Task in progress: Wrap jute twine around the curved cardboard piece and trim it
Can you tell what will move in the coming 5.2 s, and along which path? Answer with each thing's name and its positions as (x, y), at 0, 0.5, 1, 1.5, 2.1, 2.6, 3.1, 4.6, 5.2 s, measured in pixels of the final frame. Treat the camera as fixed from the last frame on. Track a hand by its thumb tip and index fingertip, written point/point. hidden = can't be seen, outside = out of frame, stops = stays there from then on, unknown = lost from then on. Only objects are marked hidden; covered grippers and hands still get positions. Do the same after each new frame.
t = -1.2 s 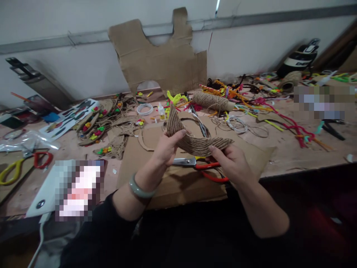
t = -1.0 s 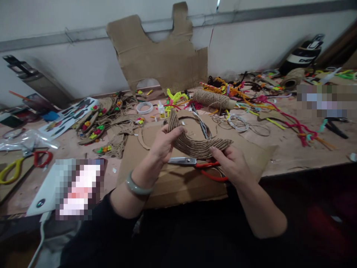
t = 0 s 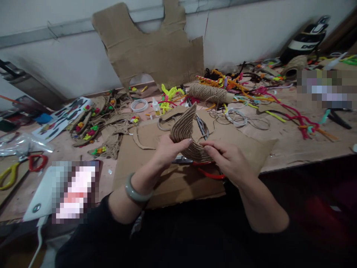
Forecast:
curved twine-covered cardboard piece: (186, 141) (185, 135) (184, 133) (185, 133) (184, 134) (183, 133) (177, 129) (168, 122) (173, 121)
left hand: (192, 140)/(189, 140) (196, 142)/(194, 140) (194, 139)/(193, 139) (195, 141)/(192, 141) (196, 144)/(193, 142) (193, 142)/(190, 141) (189, 136)/(186, 135) (179, 129)/(178, 124) (180, 129)/(178, 124)
right hand: (205, 146)/(199, 146) (201, 146)/(195, 145) (200, 149)/(191, 146) (201, 144)/(199, 152) (197, 148)/(196, 155) (195, 149)/(196, 157) (199, 148)/(199, 159) (211, 159)/(205, 153) (179, 119)/(181, 124)

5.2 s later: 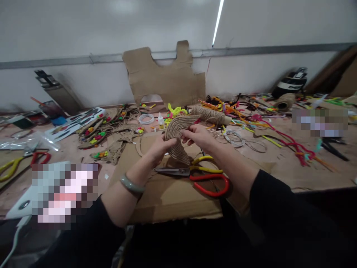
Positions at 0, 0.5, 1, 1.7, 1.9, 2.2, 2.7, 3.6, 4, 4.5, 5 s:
curved twine-covered cardboard piece: (175, 133) (177, 135) (177, 138) (179, 141) (179, 140) (180, 136) (184, 132) (186, 126) (188, 125) (189, 124) (191, 123)
left hand: (180, 141)/(179, 137) (183, 138)/(181, 140) (180, 134)/(177, 140) (181, 134)/(177, 142) (181, 134)/(179, 141) (183, 136)/(180, 142) (185, 137)/(182, 143) (187, 139)/(186, 144) (188, 139)/(185, 144) (187, 140)/(185, 145) (188, 142)/(184, 148)
right hand: (180, 132)/(181, 136) (181, 134)/(185, 141) (180, 135)/(185, 143) (187, 128)/(187, 136) (189, 125)/(189, 134) (184, 131)/(185, 140) (187, 129)/(187, 138) (186, 129)/(185, 139) (184, 131)/(186, 140) stops

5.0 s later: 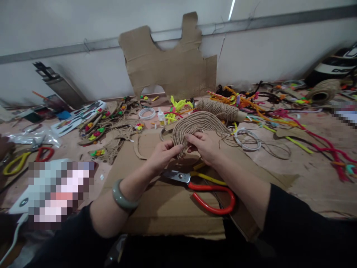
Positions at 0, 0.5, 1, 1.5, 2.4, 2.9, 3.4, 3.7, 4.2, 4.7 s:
curved twine-covered cardboard piece: (194, 122) (196, 121) (196, 121) (181, 126) (168, 165) (169, 174) (172, 176) (174, 177) (178, 180) (178, 184)
left hand: (187, 146)/(184, 150) (187, 147)/(183, 153) (187, 145)/(181, 151) (177, 137)/(172, 141) (177, 141)/(172, 144) (181, 145)/(175, 148) (181, 145)/(176, 148) (182, 146)/(177, 149) (182, 146)/(176, 150) (184, 150)/(178, 153)
right hand: (182, 134)/(187, 141) (181, 137)/(186, 142) (180, 138)/(185, 144) (198, 119)/(196, 133) (183, 134)/(188, 145) (180, 139)/(184, 147) (181, 144)/(184, 150) (181, 144)/(185, 150) (179, 144)/(182, 149) (180, 141)/(185, 149)

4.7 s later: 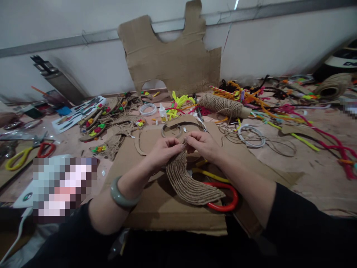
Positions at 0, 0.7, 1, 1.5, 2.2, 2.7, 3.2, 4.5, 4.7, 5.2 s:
curved twine-covered cardboard piece: (180, 181) (181, 177) (181, 177) (183, 175) (184, 173) (185, 170) (186, 166) (147, 119) (157, 125) (168, 132)
large scissors with red and yellow handles: (198, 177) (198, 177) (198, 177) (198, 177) (198, 177) (198, 177) (198, 177) (180, 166) (177, 164) (192, 130)
left hand: (186, 147)/(180, 150) (185, 143)/(179, 147) (185, 143)/(179, 146) (185, 141)/(179, 145) (186, 142)/(178, 147) (184, 139)/(177, 144) (184, 140)/(181, 145) (132, 110)/(134, 111) (143, 113)/(144, 113) (151, 117)/(148, 116)
right hand: (182, 137)/(187, 146) (181, 138)/(186, 148) (181, 143)/(186, 149) (180, 146)/(186, 150) (181, 136)/(188, 146) (180, 142)/(187, 149) (181, 144)/(187, 150) (188, 168)/(179, 162) (185, 166)/(179, 160) (189, 138)/(187, 121)

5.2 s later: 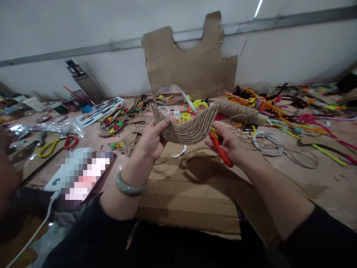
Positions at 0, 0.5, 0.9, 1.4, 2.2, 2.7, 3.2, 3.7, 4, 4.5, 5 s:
curved twine-covered cardboard piece: (186, 133) (183, 136) (183, 135) (182, 136) (182, 134) (168, 125) (181, 125) (202, 144) (203, 141) (206, 130) (193, 132)
large scissors with red and yellow handles: (210, 132) (204, 142) (204, 142) (203, 143) (204, 142) (198, 154) (197, 170) stops
left hand: (171, 119)/(168, 117) (168, 120)/(167, 117) (169, 119)/(167, 116) (164, 120)/(164, 115) (167, 117)/(162, 115) (154, 110)/(151, 112) (180, 129)/(177, 127) (209, 162)/(212, 157) (209, 159)/(208, 156) (194, 138)/(191, 128) (199, 146)/(198, 139)
right hand: (205, 140)/(202, 124) (202, 154)/(195, 139) (199, 155)/(194, 140) (200, 154)/(193, 139) (199, 154)/(195, 140) (199, 160)/(193, 152) (192, 153)/(189, 152) (207, 130)/(208, 146) (209, 128)/(210, 144) (217, 125)/(215, 139) (203, 136)/(199, 149)

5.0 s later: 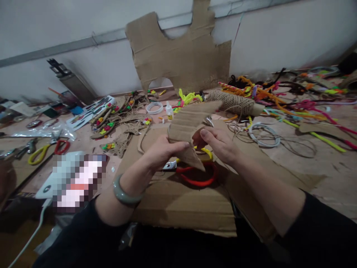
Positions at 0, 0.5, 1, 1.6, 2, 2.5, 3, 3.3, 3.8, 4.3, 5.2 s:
curved twine-covered cardboard piece: (182, 128) (147, 116) (124, 109) (122, 110) (123, 111) (124, 110) (121, 108) (120, 108) (118, 108) (127, 110) (133, 113)
large scissors with red and yellow handles: (181, 167) (179, 165) (197, 126) (195, 139) (198, 139) (197, 139) stops
left hand: (189, 143)/(189, 135) (159, 116)/(157, 113) (139, 111)/(138, 106) (138, 111)/(135, 104) (141, 112)/(136, 105) (146, 115)/(137, 110) (143, 114)/(137, 106) (141, 113)/(137, 108) (140, 114)/(135, 107) (148, 115)/(142, 105) (150, 115)/(145, 110)
right hand: (193, 133)/(191, 145) (194, 169)/(180, 161) (193, 140)/(191, 128) (193, 152)/(186, 134) (197, 154)/(189, 133) (193, 152)/(187, 133) (192, 153)/(186, 133) (191, 154)/(186, 133) (191, 153)/(188, 134) (189, 154)/(184, 132) (190, 147)/(185, 133)

